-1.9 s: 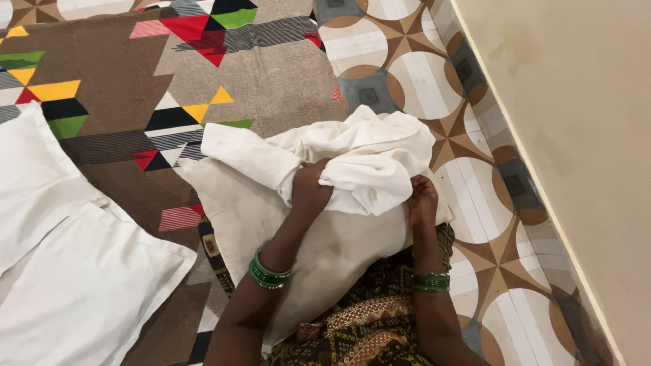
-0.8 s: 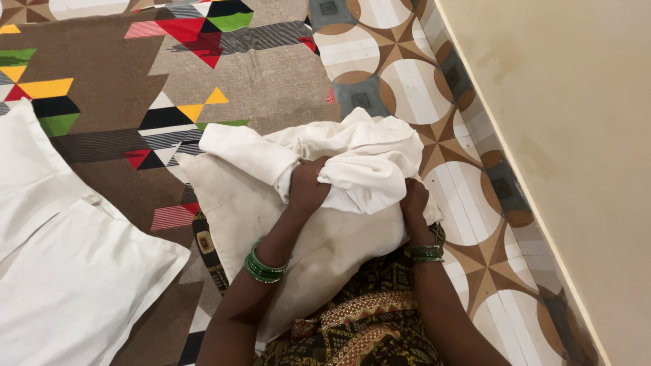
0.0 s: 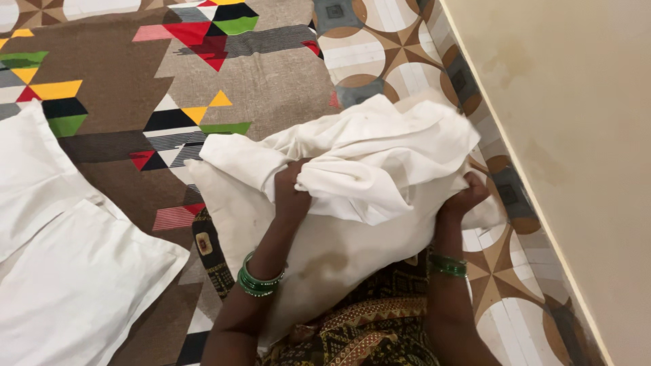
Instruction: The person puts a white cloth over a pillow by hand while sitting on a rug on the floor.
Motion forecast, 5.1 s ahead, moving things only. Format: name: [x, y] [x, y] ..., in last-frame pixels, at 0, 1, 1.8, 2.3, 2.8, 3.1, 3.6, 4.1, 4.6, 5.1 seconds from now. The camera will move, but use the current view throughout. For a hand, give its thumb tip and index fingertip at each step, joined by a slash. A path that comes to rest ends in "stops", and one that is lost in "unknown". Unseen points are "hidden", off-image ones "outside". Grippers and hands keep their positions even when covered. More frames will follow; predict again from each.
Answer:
white pillowcase: [356, 156] [326, 180] [311, 185] [321, 184] [327, 184] [308, 164] [269, 123] [296, 92] [297, 113] [277, 117]
bare cream pillow: [336, 224] [475, 100] [465, 179] [525, 198] [387, 259] [295, 299] [295, 237] [335, 232] [346, 233] [337, 233]
left hand: [315, 176]/[317, 161] [293, 184]/[296, 171] [278, 184]/[281, 174] [282, 186]/[285, 174] [288, 190]/[293, 178] [301, 213]/[313, 207] [262, 129]/[267, 122] [274, 73]/[275, 57] [264, 124]/[254, 110] [258, 148]/[251, 128]
right hand: [459, 177]/[457, 189] [437, 183]/[443, 194] [477, 239]/[482, 246] [638, 237]/[635, 236] unknown

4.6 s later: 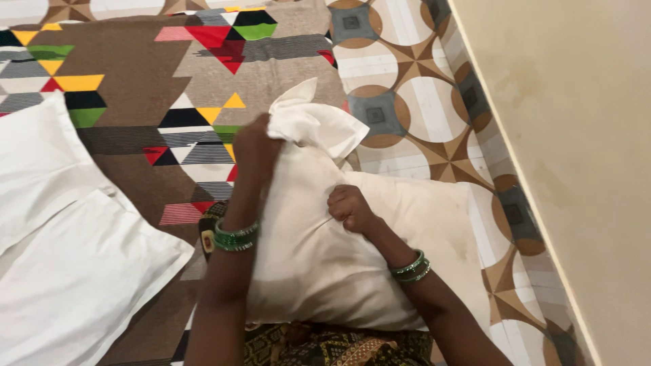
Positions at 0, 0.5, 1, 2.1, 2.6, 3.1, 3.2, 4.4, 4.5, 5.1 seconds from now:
white pillowcase: [315, 122] [297, 125] [282, 126] [287, 131] [283, 136] stops
left hand: [283, 130]/[274, 116] [275, 154]/[271, 134] [267, 154]/[255, 140] [269, 161]/[256, 151] [267, 172]/[260, 169] [254, 170]/[250, 152] [253, 170]/[250, 152] [259, 171]/[253, 155] [256, 174]/[253, 162] [268, 175]/[257, 178]
right hand: [339, 222]/[349, 213] [328, 190]/[306, 179] [279, 188]/[270, 155] [284, 183]/[275, 157] [275, 192]/[272, 161] [280, 196]/[274, 165] [282, 200]/[273, 165] [286, 197]/[278, 157] [287, 200]/[276, 160] [283, 194]/[274, 163]

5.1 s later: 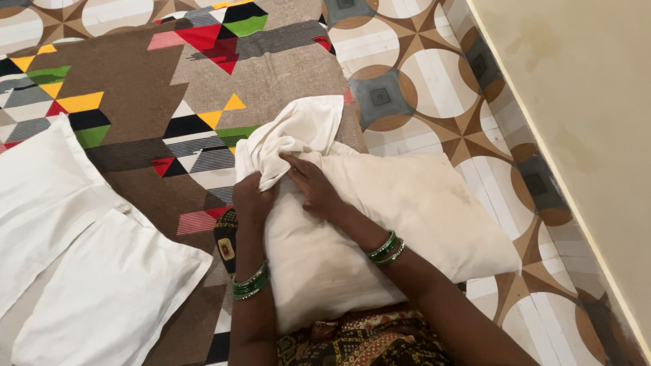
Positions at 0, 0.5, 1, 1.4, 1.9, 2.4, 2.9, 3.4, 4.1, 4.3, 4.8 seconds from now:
left hand: [278, 176]/[267, 180] [267, 174]/[257, 164] [268, 173]/[260, 178] [271, 175]/[263, 180] [270, 176]/[263, 181] [270, 174]/[263, 179] [270, 173]/[265, 171] stops

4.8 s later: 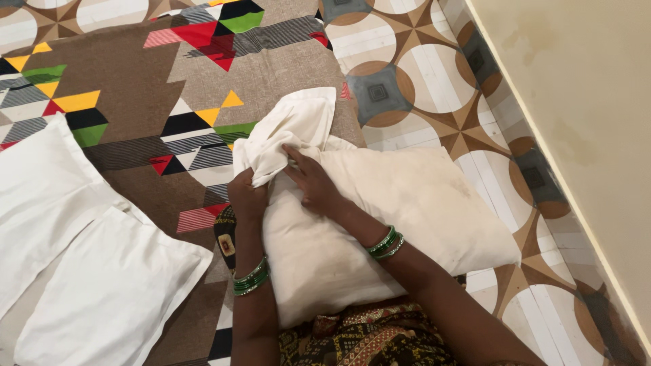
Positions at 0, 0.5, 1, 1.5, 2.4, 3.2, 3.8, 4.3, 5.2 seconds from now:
white pillowcase: [283, 131] [283, 131] [284, 131] [286, 138] [335, 151] [359, 149] [340, 175] [356, 169] [371, 180]
bare cream pillow: [379, 224] [380, 224] [381, 226] [381, 226] [405, 219] [409, 219] [414, 220] [405, 220] [416, 224]
left hand: [269, 171]/[264, 168] [272, 171]/[262, 169] [272, 171]/[261, 178] [286, 188]/[273, 191] [350, 228]/[336, 207] [336, 163]/[333, 166] [265, 250]/[299, 252] [228, 218]/[242, 225] [373, 263]/[359, 237]
right hand: [292, 189]/[283, 166] [307, 188]/[290, 155] [311, 181]/[293, 150] [329, 171]/[317, 140] [396, 161]/[382, 139] [401, 173]/[393, 159] [424, 166]/[420, 155] [446, 158]/[442, 149] [447, 158]/[447, 149]

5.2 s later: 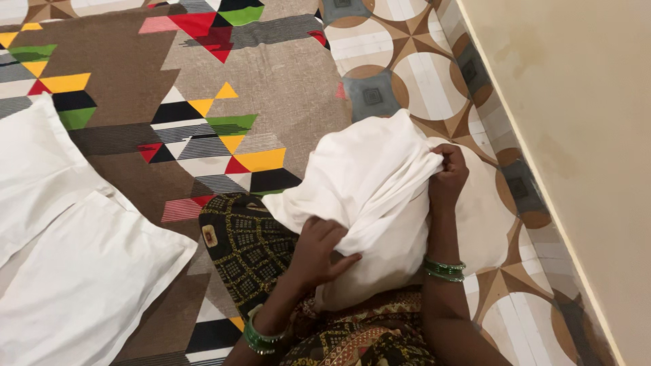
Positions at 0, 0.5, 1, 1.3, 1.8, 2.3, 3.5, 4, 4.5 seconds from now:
white pillowcase: [361, 178] [364, 182] [369, 157] [283, 111] [319, 127] [364, 91] [396, 107] [373, 111] [329, 122]
bare cream pillow: [402, 224] [405, 220] [398, 202] [319, 184] [334, 201] [366, 179] [393, 172] [389, 171] [383, 167]
left hand: [359, 259]/[346, 232] [358, 263]/[355, 233] [330, 224]/[329, 221] [238, 206]/[211, 198] [327, 175]/[343, 157] [405, 142]/[427, 126] [399, 194]/[408, 178] [389, 195]/[393, 174] [364, 185]/[360, 166]
right hand: [435, 161]/[436, 152] [445, 160]/[450, 157] [454, 150]/[458, 135] [408, 98]/[405, 16] [400, 132]/[393, 122] [445, 157]/[448, 138] [373, 151]/[375, 141] [380, 169]/[382, 159] [330, 195]/[341, 171]

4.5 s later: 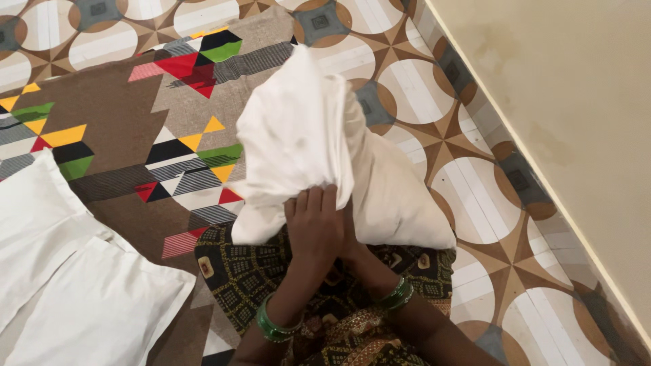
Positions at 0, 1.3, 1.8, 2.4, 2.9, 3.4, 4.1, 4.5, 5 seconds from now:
white pillowcase: [293, 147] [233, 179] [233, 189] [230, 194] [246, 191] [257, 195] [263, 200] [275, 200] [276, 202]
bare cream pillow: [356, 183] [328, 183] [327, 186] [351, 204] [379, 224] [380, 230] [378, 235] [376, 239] [383, 242]
left hand: [336, 204]/[330, 186] [301, 166]/[272, 141] [300, 168]/[271, 143] [293, 150]/[262, 130] [323, 132]/[316, 123] [327, 139]/[312, 129] [332, 154]/[327, 154] [351, 170]/[343, 173] [344, 175]/[340, 173]
right hand: [309, 217]/[318, 191] [379, 175]/[370, 153] [375, 179]/[372, 171] [394, 237]/[385, 218] [407, 288]/[402, 267] [404, 274]/[405, 268] [407, 259]/[406, 254] [395, 157]/[382, 147] [369, 176]/[359, 162]

